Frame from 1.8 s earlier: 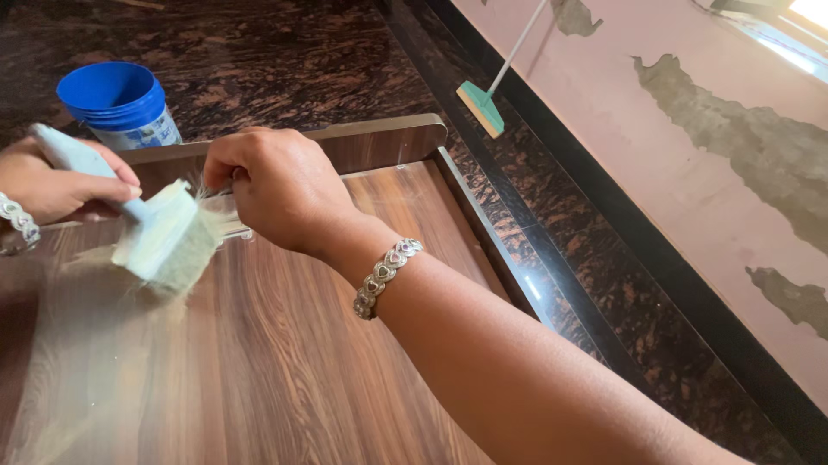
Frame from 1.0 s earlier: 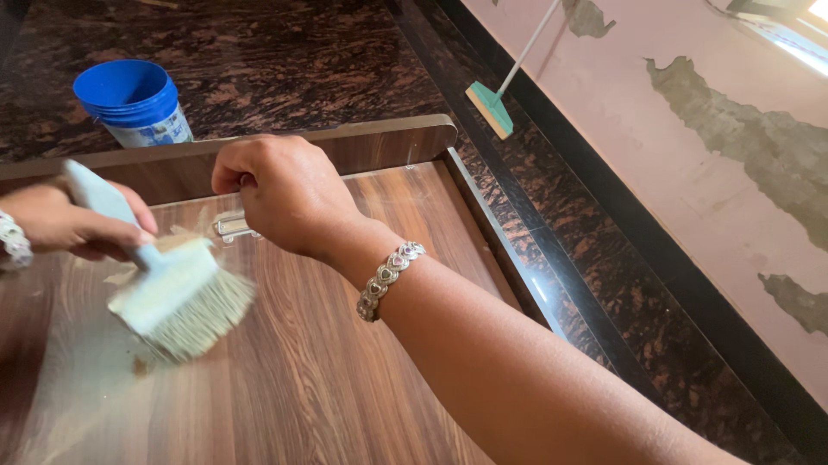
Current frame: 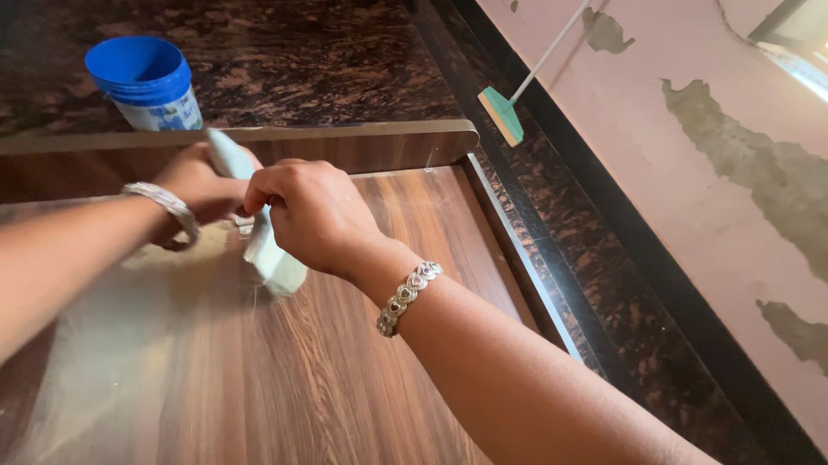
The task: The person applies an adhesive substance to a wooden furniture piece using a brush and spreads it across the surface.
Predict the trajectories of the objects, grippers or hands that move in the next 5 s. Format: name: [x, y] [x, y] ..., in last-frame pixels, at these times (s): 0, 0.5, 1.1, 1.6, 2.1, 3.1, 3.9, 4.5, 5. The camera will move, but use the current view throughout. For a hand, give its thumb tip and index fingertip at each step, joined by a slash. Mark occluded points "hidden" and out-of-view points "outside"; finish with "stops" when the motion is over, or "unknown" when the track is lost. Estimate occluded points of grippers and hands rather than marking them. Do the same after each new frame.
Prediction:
wide paintbrush with pale blue handle: [261, 222] [278, 217] [275, 198] [353, 174] [500, 215] [445, 164] [398, 174] [250, 211] [390, 178]
left hand: [267, 191]/[265, 183] [300, 193]/[301, 163] [289, 181]/[266, 166] [356, 157]/[341, 157] [504, 197]/[494, 200] [434, 139]/[406, 131] [386, 164]/[368, 158] [246, 175]/[233, 181] [383, 155]/[372, 156]
right hand: [276, 201]/[256, 208] [287, 206]/[267, 214] [342, 144]/[322, 152] [370, 78]/[355, 87] [433, 97]/[426, 94] [433, 95]/[424, 94] [427, 112]/[419, 113] [415, 125]/[406, 130] [396, 132]/[385, 131]

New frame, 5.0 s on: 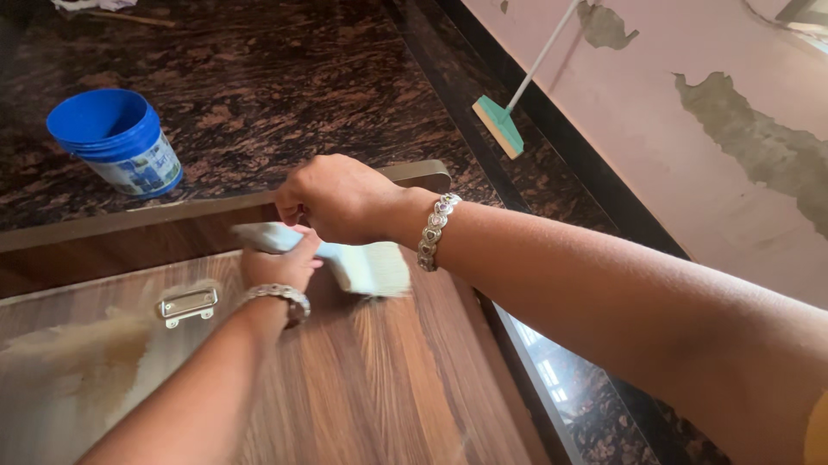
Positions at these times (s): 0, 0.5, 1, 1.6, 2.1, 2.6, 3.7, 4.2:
wide paintbrush with pale blue handle: [330, 254] [120, 274] [409, 251] hidden hidden [391, 202] [402, 187] [396, 189]
left hand: [318, 229]/[307, 230] [99, 253]/[92, 260] [380, 221]/[359, 222] [388, 211]/[366, 215] [397, 202]/[378, 205] [401, 179]/[369, 161] [410, 164]/[404, 162] [404, 151]/[390, 159]
right hand: [309, 217]/[294, 218] [319, 214]/[303, 224] [340, 198]/[323, 199] [347, 175]/[334, 177] [339, 169]/[322, 175] [383, 151]/[364, 149] [388, 152]/[384, 101] [399, 108]/[391, 122]

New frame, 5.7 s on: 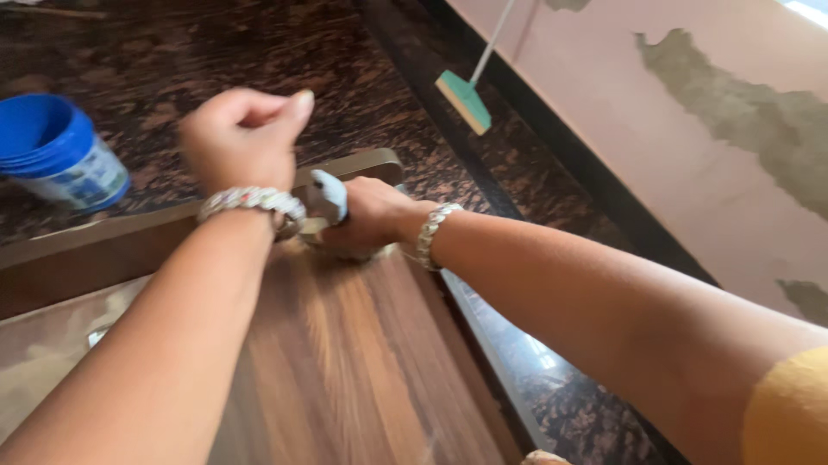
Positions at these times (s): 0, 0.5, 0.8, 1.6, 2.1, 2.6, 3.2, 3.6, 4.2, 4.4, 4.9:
wide paintbrush with pale blue handle: [330, 213] [352, 191] [362, 195] [384, 178] [379, 188] [385, 202] [377, 184] [251, 223] [313, 120] [341, 103] [190, 141]
left hand: [302, 104]/[283, 113] [266, 214]/[262, 221] [254, 221]/[254, 228] [274, 244]/[274, 253] [280, 246]/[280, 252] [287, 245]/[284, 253] [272, 259]/[273, 267] [234, 265]/[234, 273] [197, 260]/[198, 271] [188, 268]/[190, 279] [175, 287]/[175, 298]
right hand: [321, 239]/[324, 215] [336, 214]/[361, 207] [347, 210]/[369, 197] [363, 183]/[390, 173] [364, 210]/[389, 203] [368, 220]/[387, 201] [365, 201]/[381, 188] [232, 258]/[209, 215] [300, 127]/[309, 119] [323, 113]/[337, 96] [167, 127]/[180, 125]

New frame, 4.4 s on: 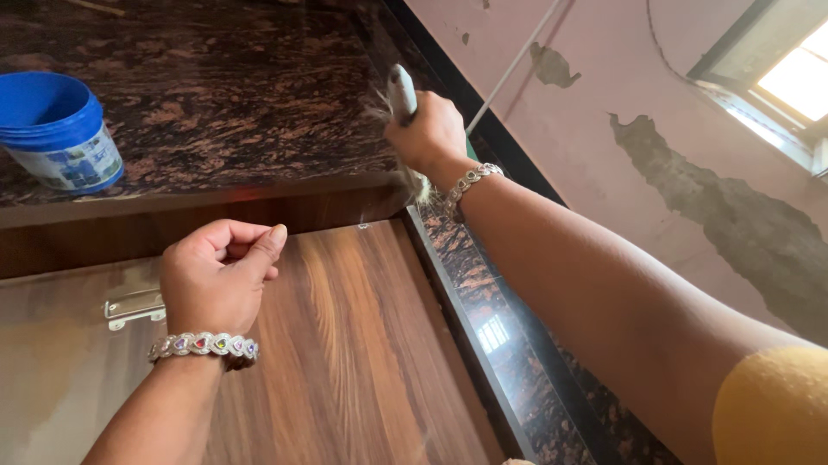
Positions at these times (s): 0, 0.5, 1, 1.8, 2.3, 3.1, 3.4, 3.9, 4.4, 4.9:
wide paintbrush with pale blue handle: [405, 123] [284, 132] [275, 153] [329, 178] [333, 226] [359, 237] [269, 244] [356, 262] [261, 224] [204, 254]
left hand: [281, 230]/[276, 241] [263, 247]/[257, 256] [268, 256]/[262, 264] [273, 249]/[269, 257] [259, 263]/[253, 274] [233, 256]/[227, 266] [223, 246]/[219, 255] [224, 253]/[218, 265] [160, 222]/[155, 240] [63, 232]/[66, 225]
right hand: [391, 128]/[401, 117] [273, 117]/[276, 118] [260, 156]/[267, 162] [317, 190]/[321, 178] [343, 240]/[339, 232] [350, 248]/[359, 234] [242, 246]/[266, 240] [337, 272]/[351, 255] [240, 236]/[265, 223] [181, 275]/[192, 269]

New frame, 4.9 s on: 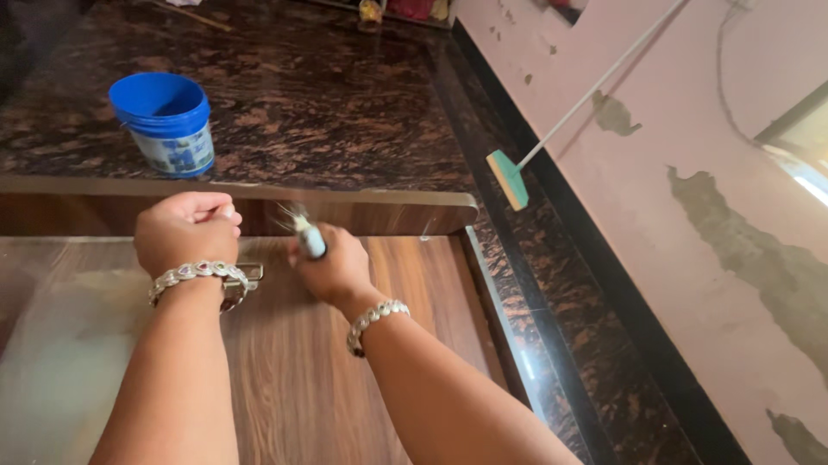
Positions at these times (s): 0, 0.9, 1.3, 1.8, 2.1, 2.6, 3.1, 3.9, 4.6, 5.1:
wide paintbrush with pale blue handle: [312, 240] [208, 243] [287, 221] [230, 224] [237, 245] [248, 239] [272, 234] [272, 254] [232, 240] [238, 244]
left hand: [225, 207]/[228, 203] [140, 208]/[138, 198] [142, 207]/[142, 197] [106, 196]/[107, 188] [118, 199]/[119, 191] [120, 201]/[122, 194] [178, 222]/[180, 217] [174, 219]/[175, 216] [137, 220]/[136, 217] [140, 215]/[141, 213]
right hand: [294, 254]/[300, 251] [209, 262]/[194, 252] [275, 237]/[295, 216] [214, 215]/[225, 204] [218, 249]/[230, 233] [230, 233]/[237, 225] [256, 232]/[259, 223] [256, 255]/[260, 250] [215, 234]/[224, 226] [220, 241]/[241, 230]

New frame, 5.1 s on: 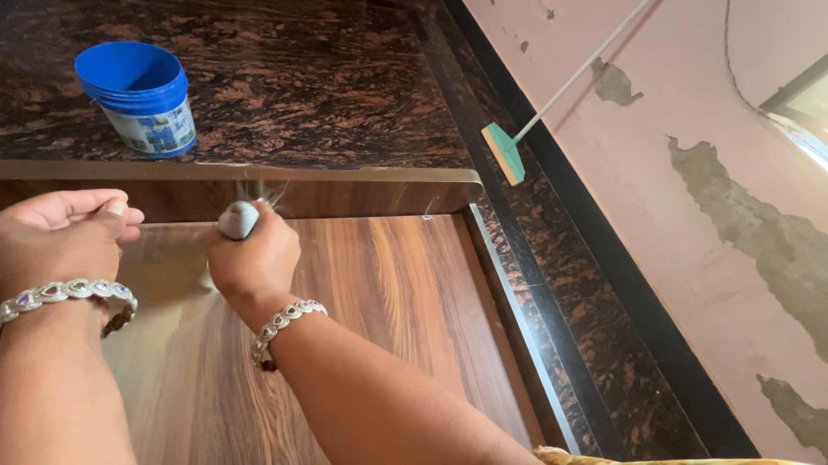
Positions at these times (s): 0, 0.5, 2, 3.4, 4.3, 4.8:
wide paintbrush with pale blue handle: [235, 229] [258, 234] [202, 236] [299, 177] [293, 187] [262, 185]
metal folding pull handle: [225, 266] [225, 266] hidden [236, 252] [233, 264] [228, 266]
left hand: [123, 201]/[123, 198] [115, 198]/[114, 192] [109, 199]/[107, 193] [227, 266]/[226, 261] [201, 299]/[214, 277] [132, 276]/[132, 250]
right hand: [216, 226]/[237, 213] [245, 224]/[259, 222] [185, 237]/[202, 216] [285, 175]/[290, 161] [281, 199]/[289, 194] [242, 186]/[258, 183]

